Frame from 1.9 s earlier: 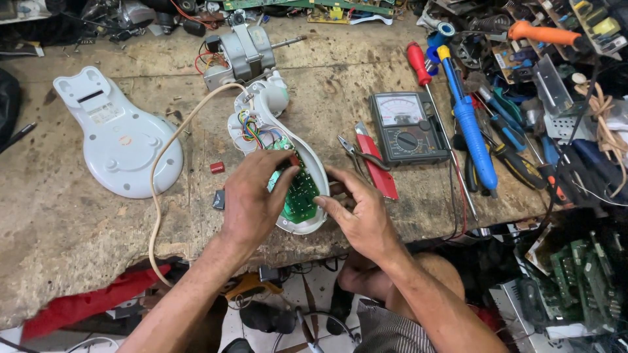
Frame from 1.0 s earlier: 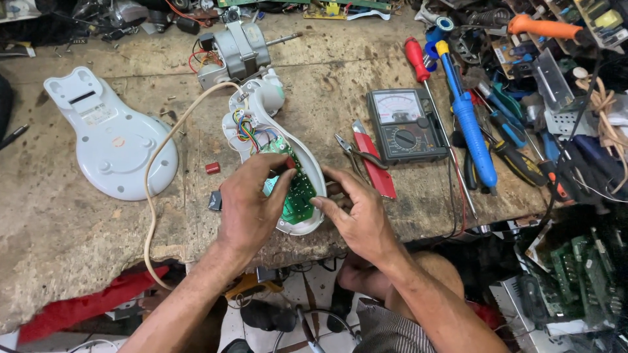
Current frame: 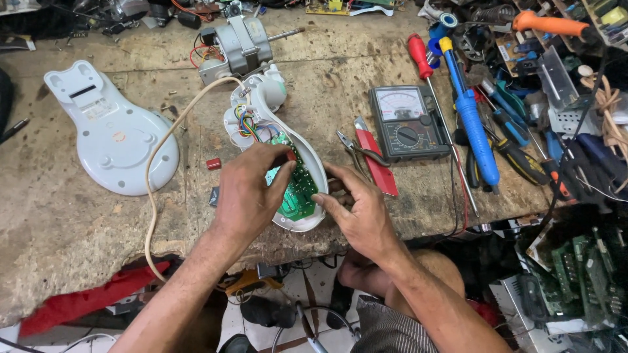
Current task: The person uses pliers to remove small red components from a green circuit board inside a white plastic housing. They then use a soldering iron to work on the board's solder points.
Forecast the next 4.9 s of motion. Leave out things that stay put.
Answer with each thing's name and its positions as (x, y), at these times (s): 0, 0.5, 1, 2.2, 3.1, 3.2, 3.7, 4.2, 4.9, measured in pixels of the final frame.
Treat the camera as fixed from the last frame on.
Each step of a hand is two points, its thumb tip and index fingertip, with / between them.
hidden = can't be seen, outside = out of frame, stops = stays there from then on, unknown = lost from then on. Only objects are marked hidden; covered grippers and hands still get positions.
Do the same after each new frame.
white plastic fan housing with green circuit board: (282, 161) (281, 159) (283, 160) (277, 160) (281, 165) (282, 166) (298, 159) (275, 149) (262, 146)
small red capacitor: (290, 156) (289, 157) (288, 158) hidden hidden hidden hidden (272, 204) (301, 191)
left hand: (293, 163)/(293, 150) (289, 165)/(285, 157) (288, 166)/(285, 156) (290, 175)/(288, 160) (266, 173)/(253, 166) (245, 141)/(246, 145) (258, 75)/(294, 83) (323, 75)/(287, 52) (312, 72)/(285, 62)
right hand: (315, 196)/(322, 161) (316, 196)/(321, 161) (317, 197)/(320, 165) (312, 200)/(314, 164) (322, 200)/(314, 158) (321, 203)/(315, 160) (347, 195)/(344, 157) (299, 181)/(285, 175) (291, 204)/(286, 194)

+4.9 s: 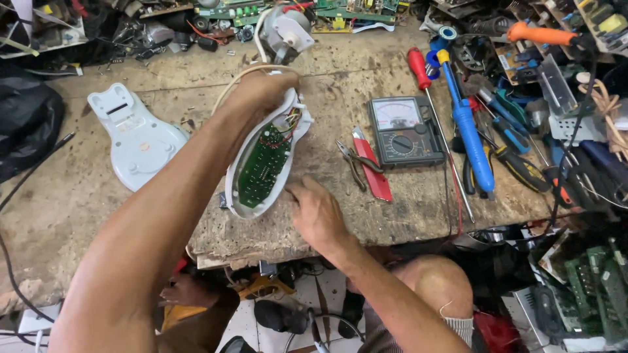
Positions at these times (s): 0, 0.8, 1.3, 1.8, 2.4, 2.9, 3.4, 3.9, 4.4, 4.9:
white plastic fan housing with green circuit board: (267, 155) (305, 180) (285, 176) (285, 176) (285, 176) (285, 176) (285, 176) (285, 176) (285, 176) (291, 178)
small red capacitor: (294, 193) (329, 174) (315, 180) (288, 198) (286, 200) (287, 204) (286, 199) (288, 198) (290, 202) (291, 175)
left hand: (308, 88)/(285, 80) (272, 115)/(283, 115) (273, 181)/(270, 170) (290, 190)/(293, 182) (285, 192)/(292, 188) (288, 196)/(295, 192) (295, 212)/(290, 188) (292, 207)/(288, 187) (293, 212)/(292, 194) (289, 179)/(289, 169)
right hand: (289, 206)/(285, 197) (328, 182)/(330, 169) (309, 185)/(325, 181) (287, 206)/(288, 195) (289, 201)/(288, 200) (295, 204)/(287, 203) (294, 205)/(294, 203) (304, 205)/(308, 193) (291, 210)/(290, 192) (314, 200)/(326, 166)

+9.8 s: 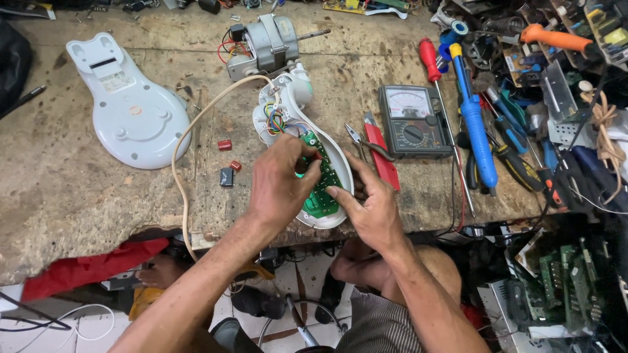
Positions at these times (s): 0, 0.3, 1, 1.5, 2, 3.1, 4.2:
left hand: (315, 163)/(312, 156) (316, 163)/(314, 157) (317, 164)/(321, 155) (321, 162)/(321, 152) stops

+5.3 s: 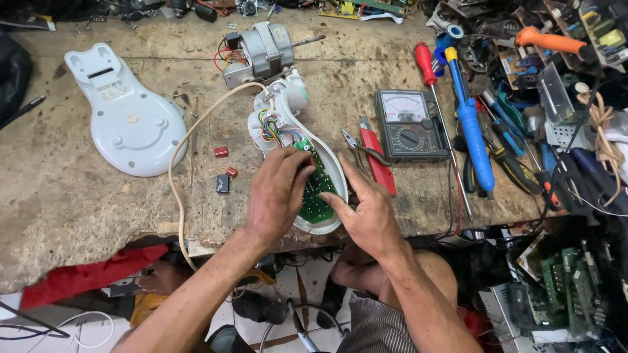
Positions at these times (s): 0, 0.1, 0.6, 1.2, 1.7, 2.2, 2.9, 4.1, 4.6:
blue solder spool: (440, 56) (440, 56) (440, 56) (440, 56) (440, 56) (446, 53) outside (314, 237) (316, 244)
left hand: (313, 168)/(309, 156) (312, 167)/(310, 155) (313, 167)/(310, 156) (286, 171)/(288, 154) (251, 179)/(248, 168) (177, 156)/(175, 149) (221, 169)/(216, 157) (307, 242)/(332, 204) (335, 270)/(340, 229)
right hand: (325, 193)/(338, 150) (323, 192)/(338, 151) (322, 193)/(337, 150) (355, 185)/(375, 140) (540, 69)/(534, 72) (442, 68)/(438, 35) (455, 1)/outside (350, 252)/(347, 217) (345, 258)/(340, 246)

